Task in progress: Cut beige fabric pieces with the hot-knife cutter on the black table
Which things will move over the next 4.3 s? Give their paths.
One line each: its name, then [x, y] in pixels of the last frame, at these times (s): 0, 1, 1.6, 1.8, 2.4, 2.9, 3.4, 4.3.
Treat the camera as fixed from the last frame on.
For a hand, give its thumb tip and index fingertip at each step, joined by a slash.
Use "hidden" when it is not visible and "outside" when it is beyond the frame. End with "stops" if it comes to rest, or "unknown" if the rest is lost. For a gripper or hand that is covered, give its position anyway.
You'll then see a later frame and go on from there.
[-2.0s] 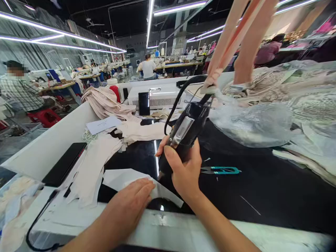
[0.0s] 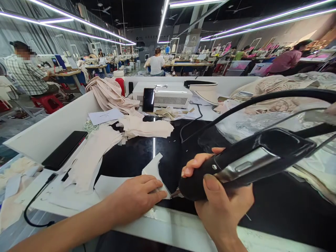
black hot-knife cutter: [246, 161] [230, 150] [224, 147] [221, 149] [227, 155] [227, 156] [215, 144] [212, 147]
beige fabric piece: [152, 176] [150, 176] [151, 174] [153, 175] [155, 189] [155, 188] [155, 186] [151, 197]
left hand: [154, 194]/[166, 194] [149, 195]/[166, 194] [151, 197]/[168, 195] [153, 199]/[170, 198] [158, 203]/[159, 195] [157, 204]/[160, 194] [156, 204]/[160, 194] [145, 180]/[158, 181]
right hand: [202, 168]/[213, 152] [193, 155]/[206, 143] [189, 150]/[202, 139] [187, 151]/[200, 141] [188, 161]/[201, 147] [187, 159]/[200, 147] [179, 149]/[194, 141] [179, 151]/[192, 141]

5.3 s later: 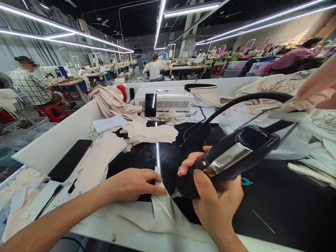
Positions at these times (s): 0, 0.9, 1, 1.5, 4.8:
black hot-knife cutter: [227, 160] [222, 146] [221, 146] [207, 142] [266, 131]
beige fabric piece: [162, 212] [160, 216] [160, 215] [160, 215] outside
teal thread snips: [245, 182] [245, 182] [245, 182] [245, 182] [246, 249]
left hand: [144, 185]/[166, 193] [148, 187]/[166, 194] [148, 187]/[166, 195] [149, 189]/[166, 195] outside/[203, 233]
right hand: [191, 163]/[204, 151] [185, 151]/[199, 141] [184, 151]/[198, 140] [177, 146]/[189, 137] [260, 247]/[207, 223]

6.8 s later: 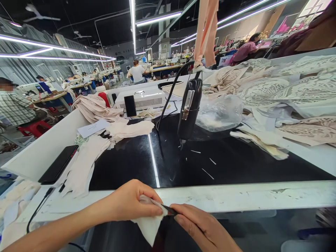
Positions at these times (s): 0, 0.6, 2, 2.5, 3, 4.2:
beige fabric piece: [150, 224] [150, 227] [151, 229] stops
left hand: [161, 214]/[163, 215] [161, 214]/[165, 216] [160, 217]/[163, 220] [160, 219]/[162, 220] [161, 222]/[161, 223] [160, 224]/[163, 224]
right hand: [172, 209]/[162, 211] [170, 211]/[160, 208] [167, 212]/[157, 211] [170, 213]/[159, 209] [169, 213]/[158, 212] [167, 213]/[158, 213]

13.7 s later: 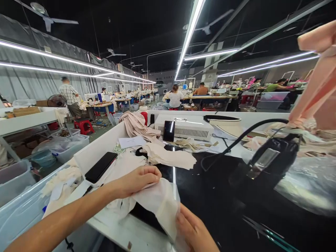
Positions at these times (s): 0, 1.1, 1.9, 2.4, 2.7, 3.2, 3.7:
black hot-knife cutter: [268, 167] [268, 167] [268, 167] [268, 167] [272, 167] [238, 163] [234, 164]
beige fabric piece: [159, 200] [177, 213] [191, 232] [191, 246] [192, 245] [186, 236] [184, 228]
left hand: [160, 180]/[155, 181] [180, 198]/[176, 203] [195, 220]/[191, 219] [202, 238]/[201, 240] [203, 238]/[201, 232] [206, 241]/[203, 229] [205, 236]/[203, 227]

